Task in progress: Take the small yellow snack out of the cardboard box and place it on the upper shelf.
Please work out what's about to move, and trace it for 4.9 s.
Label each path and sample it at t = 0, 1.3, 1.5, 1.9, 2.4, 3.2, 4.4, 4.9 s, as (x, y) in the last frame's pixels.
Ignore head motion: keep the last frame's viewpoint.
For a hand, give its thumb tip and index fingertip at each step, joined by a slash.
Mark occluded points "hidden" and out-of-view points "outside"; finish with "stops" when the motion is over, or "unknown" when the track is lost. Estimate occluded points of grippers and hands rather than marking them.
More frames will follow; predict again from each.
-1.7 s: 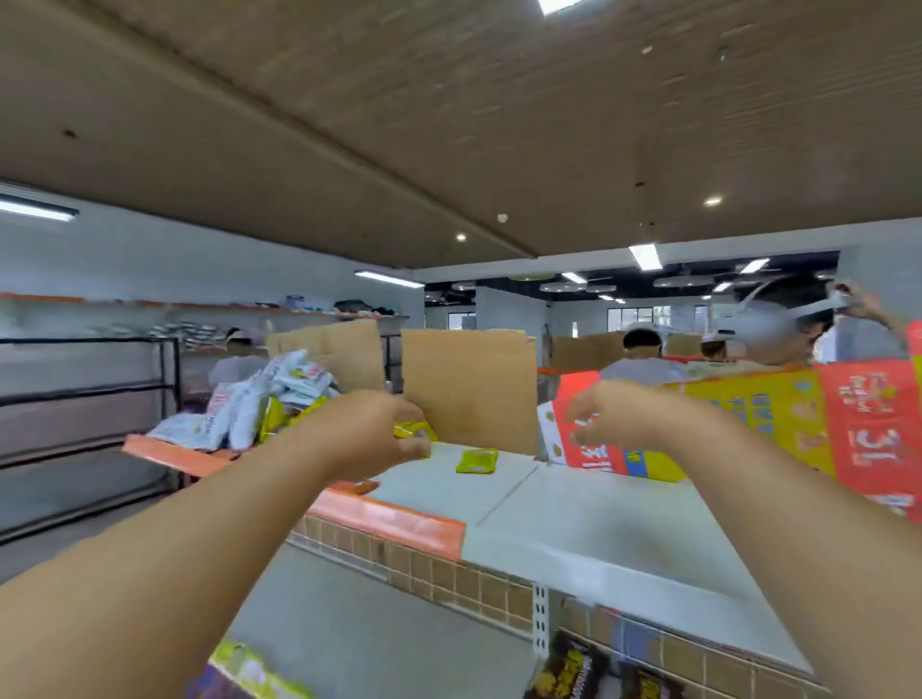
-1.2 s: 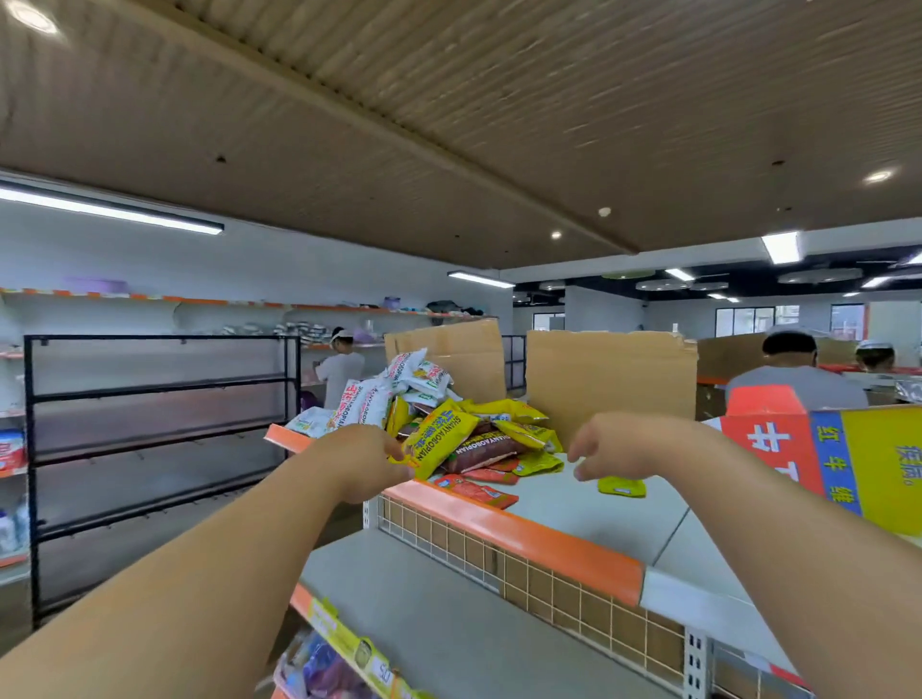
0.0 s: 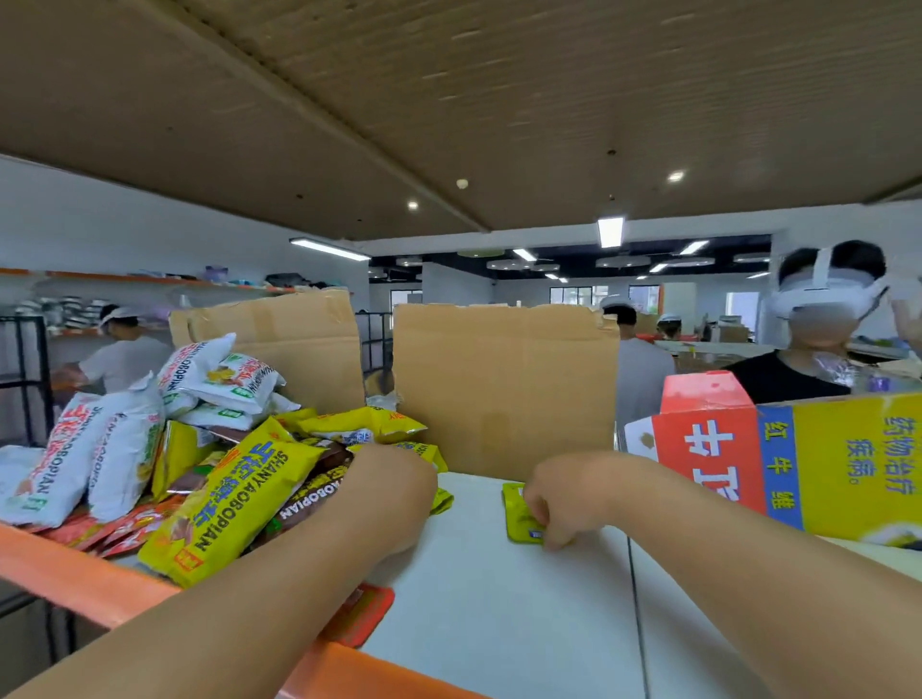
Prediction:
small yellow snack packet: (523, 515) (558, 467) (577, 464) (571, 545) (587, 548) (610, 527) (675, 467) (850, 580)
small yellow snack packet: hidden (492, 515) (490, 530) (493, 552) (478, 550) (498, 508) (584, 455) (684, 566)
left hand: (404, 489)/(406, 502) (508, 465)/(508, 475) (507, 479)/(507, 470) (517, 562)/(518, 526) (504, 555)/(532, 538) (514, 523)/(543, 481) (587, 482)/(601, 459) (727, 501)/(688, 484)
right hand: (554, 535)/(555, 523) (598, 417)/(585, 425) (617, 413)/(604, 418) (575, 513)/(580, 504) (558, 526)/(549, 532) (596, 534)/(579, 501) (640, 465)/(628, 447) (804, 555)/(835, 553)

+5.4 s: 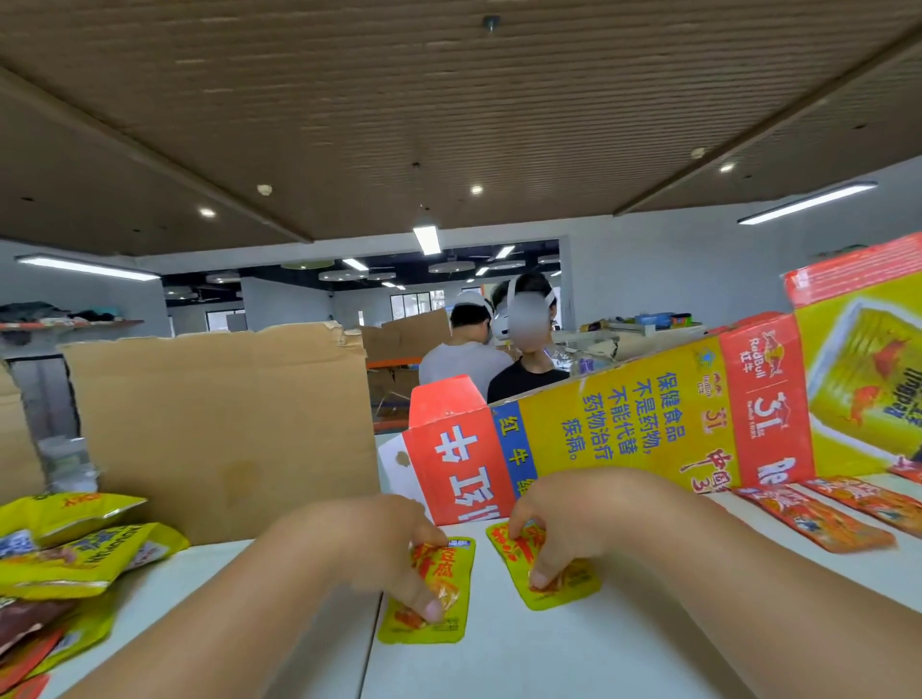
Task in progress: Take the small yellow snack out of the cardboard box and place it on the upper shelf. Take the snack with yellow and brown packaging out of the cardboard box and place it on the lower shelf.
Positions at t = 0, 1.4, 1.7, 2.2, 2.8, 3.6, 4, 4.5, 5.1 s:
small yellow snack packet: (545, 564) (542, 553) (542, 550) (518, 550) stops
small yellow snack packet: (431, 589) (429, 567) (426, 566) (412, 582) stops
yellow yam chip bag: outside outside outside outside outside outside outside outside (171, 658)
yellow yam chip bag: (79, 559) (79, 559) (79, 559) (79, 559) (79, 559) (79, 559) (45, 568) (114, 482) (265, 596)
left hand: (437, 604)/(439, 550) (452, 563)/(447, 517) (450, 555)/(443, 515) (445, 493)/(434, 498) (442, 482)/(439, 481) outside outside outside (201, 578)/(229, 548)
right hand: (530, 583)/(506, 528) (513, 560)/(516, 526) (516, 540)/(518, 503) (519, 467)/(518, 439) (489, 476)/(482, 450) outside/(11, 530) (38, 589)/(42, 577) (126, 374)/(104, 396) (312, 509)/(293, 520)

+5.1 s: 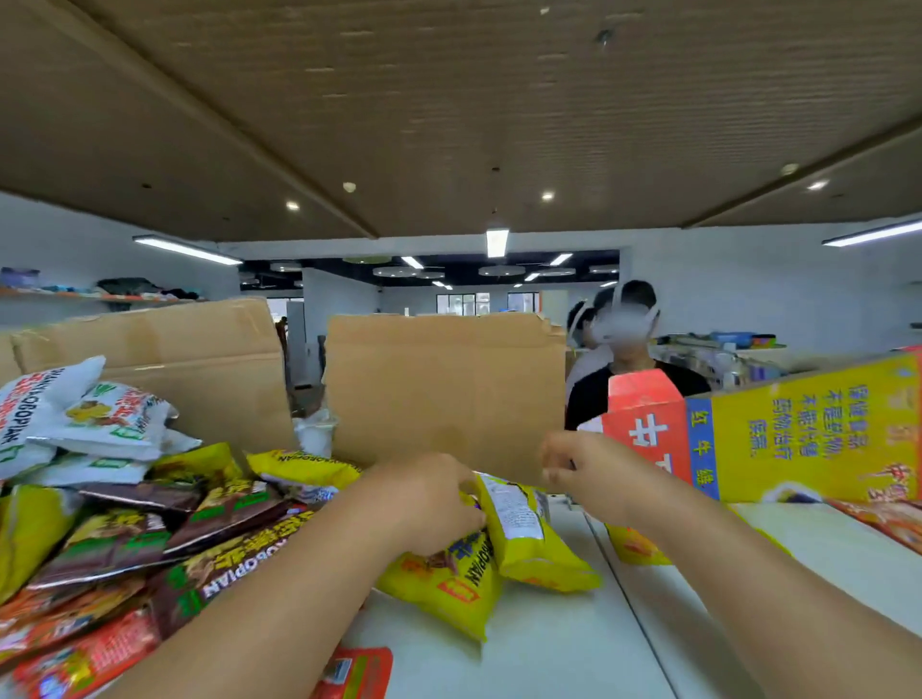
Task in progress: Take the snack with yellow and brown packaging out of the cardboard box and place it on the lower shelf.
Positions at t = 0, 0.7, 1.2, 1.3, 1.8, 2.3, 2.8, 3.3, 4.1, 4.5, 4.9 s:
yellow yam chip bag: (447, 574) (445, 572) (437, 569) (437, 570) (430, 579) (437, 574) (438, 576) (447, 587) (451, 600) (503, 575) outside
yellow yam chip bag: (529, 533) (537, 529) (556, 515) (558, 516) (507, 542) (533, 454) (614, 594) (589, 577) (577, 601) (632, 579) outside
left hand: (483, 511)/(483, 493) (477, 551)/(471, 507) (477, 552)/(462, 493) (474, 552)/(461, 496) (476, 552)/(472, 518) (473, 557)/(461, 512) (474, 553)/(463, 507) (496, 569)/(495, 504) (485, 564)/(484, 495) (510, 573)/(514, 517) outside/(838, 680)
right hand: (548, 469)/(543, 476) (538, 507)/(502, 470) (598, 499)/(554, 473) (590, 456)/(562, 444) (523, 589)/(490, 497) (567, 429)/(536, 402) (550, 521)/(554, 511) (517, 519)/(526, 503) (499, 588)/(517, 540) (603, 553)/(605, 542) outside

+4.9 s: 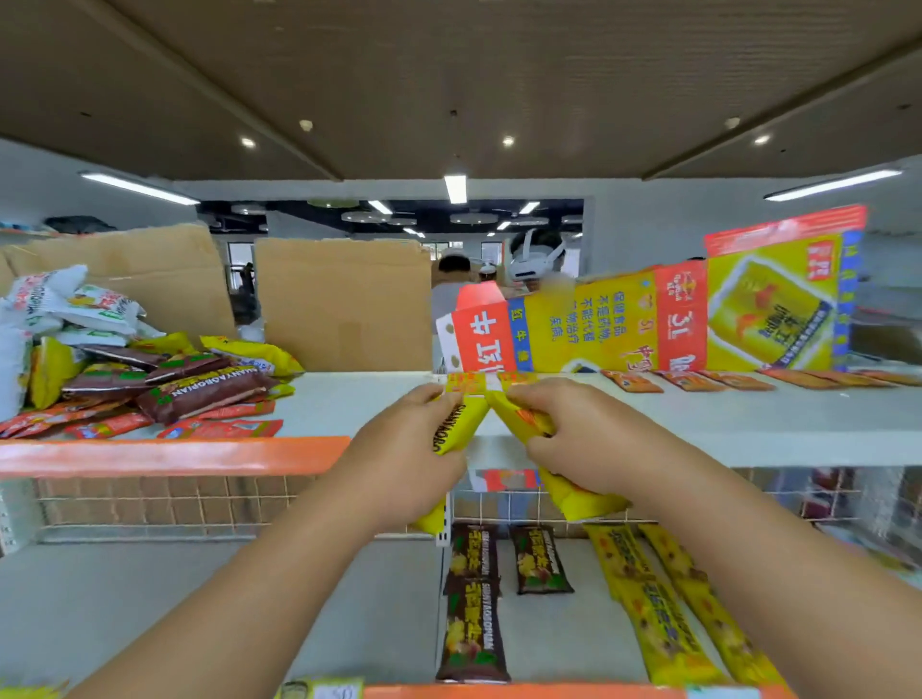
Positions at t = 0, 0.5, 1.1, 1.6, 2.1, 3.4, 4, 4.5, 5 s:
yellow yam chip bag: (449, 447) (615, 627) (655, 658) (684, 606) (680, 596) (635, 537) (645, 540) (670, 546) (670, 546)
yellow yam chip bag: (555, 458) (751, 639) (772, 679) (730, 613) (727, 597) (681, 534) (688, 537) (703, 545) (703, 545)
left hand: (456, 452)/(465, 391) (621, 633)/(621, 550) (669, 663)/(653, 610) (697, 602)/(668, 563) (711, 621)/(668, 564) (655, 552)/(628, 519) (666, 563)/(634, 525) (679, 601)/(632, 552) (652, 625)/(584, 552)
right hand: (529, 435)/(509, 415) (728, 622)/(679, 548) (745, 655)/(718, 592) (723, 601)/(709, 566) (712, 624)/(703, 566) (672, 552)/(674, 519) (678, 555)/(681, 518) (703, 594)/(707, 548) (687, 624)/(677, 559)

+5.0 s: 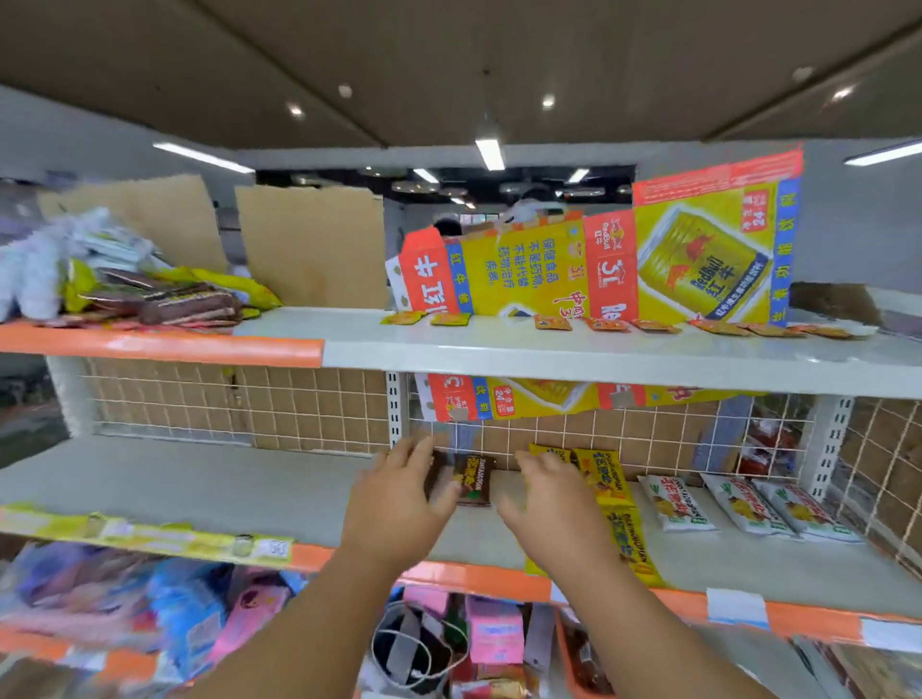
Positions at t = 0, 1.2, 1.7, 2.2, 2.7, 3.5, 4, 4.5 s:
yellow yam chip bag: (230, 287) (230, 287) (230, 287) (230, 287) (230, 287) (247, 275) (315, 305) (295, 302)
brown yam chip bag: (187, 306) (187, 306) (187, 306) (187, 306) (198, 299) (193, 295) (246, 299) (253, 311)
left hand: (453, 480)/(433, 435) (190, 222)/(176, 192) (141, 223)/(119, 196) (161, 259)/(158, 250) (196, 304)/(195, 285) (184, 293)/(183, 285) (237, 279)/(236, 281) (248, 322)/(272, 288)
right hand: (501, 494)/(519, 452) (349, 227)/(358, 204) (322, 238)/(323, 219) (284, 253)/(282, 234) (244, 268)/(247, 271) (272, 253)/(266, 263) (328, 289)/(339, 296) (289, 316)/(299, 287)

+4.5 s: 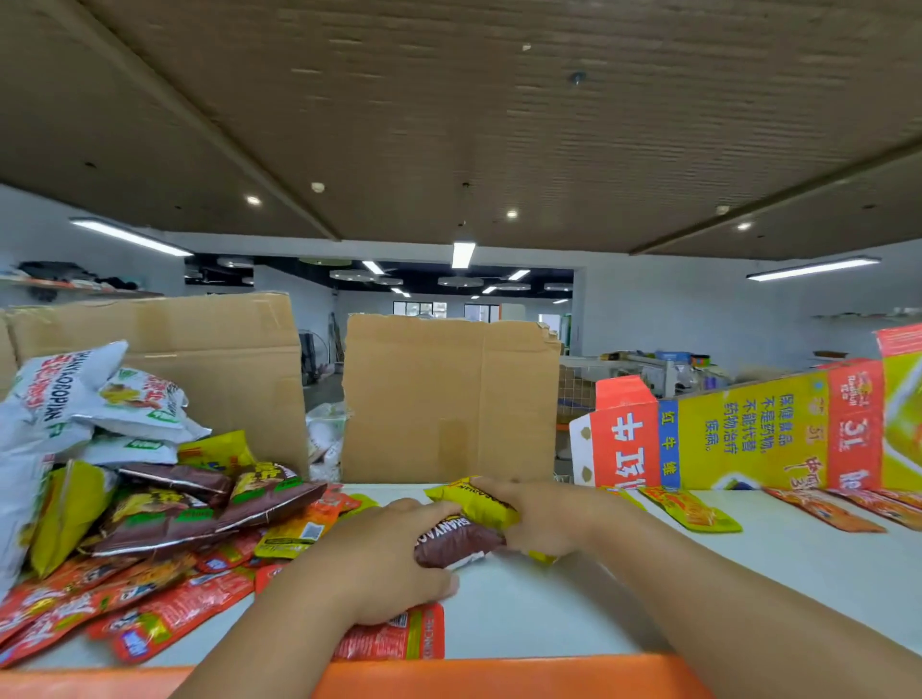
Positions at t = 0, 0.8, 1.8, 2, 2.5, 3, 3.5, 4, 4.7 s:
yellow yam chip bag: (487, 509) (524, 530) (523, 526) (540, 531) (526, 539) (528, 534) (771, 538) outside outside
brown yam chip bag: (444, 545) (408, 529) (399, 526) (397, 525) (409, 533) (403, 526) (623, 521) outside outside
left hand: (461, 579)/(467, 495) (418, 519)/(423, 460) (396, 514)/(403, 470) (399, 514)/(403, 471) (417, 548)/(421, 475) (400, 550)/(420, 491) (637, 557)/(661, 474) outside outside
right hand: (484, 538)/(469, 473) (497, 544)/(485, 472) (580, 503)/(518, 519) (540, 496)/(525, 518) (509, 556)/(476, 491) (525, 543)/(477, 494) (778, 532)/(720, 461) outside outside

